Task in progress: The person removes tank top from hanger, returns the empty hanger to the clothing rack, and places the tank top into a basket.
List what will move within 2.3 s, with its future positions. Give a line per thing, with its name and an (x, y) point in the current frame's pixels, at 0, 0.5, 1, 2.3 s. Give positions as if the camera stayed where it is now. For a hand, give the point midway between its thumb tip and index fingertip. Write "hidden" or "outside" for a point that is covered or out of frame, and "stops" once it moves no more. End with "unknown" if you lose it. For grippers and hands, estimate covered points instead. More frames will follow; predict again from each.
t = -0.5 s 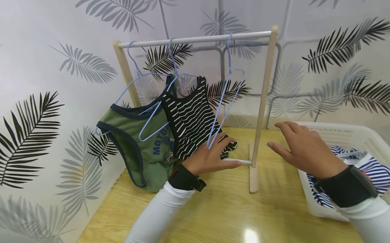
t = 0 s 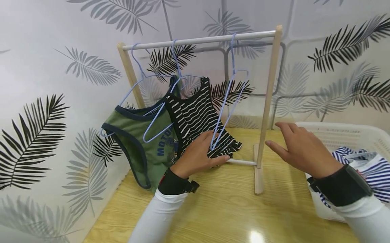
left hand: (222, 144) (197, 136) (186, 128) (173, 96)
right hand: (267, 133) (264, 123) (260, 116) (259, 115)

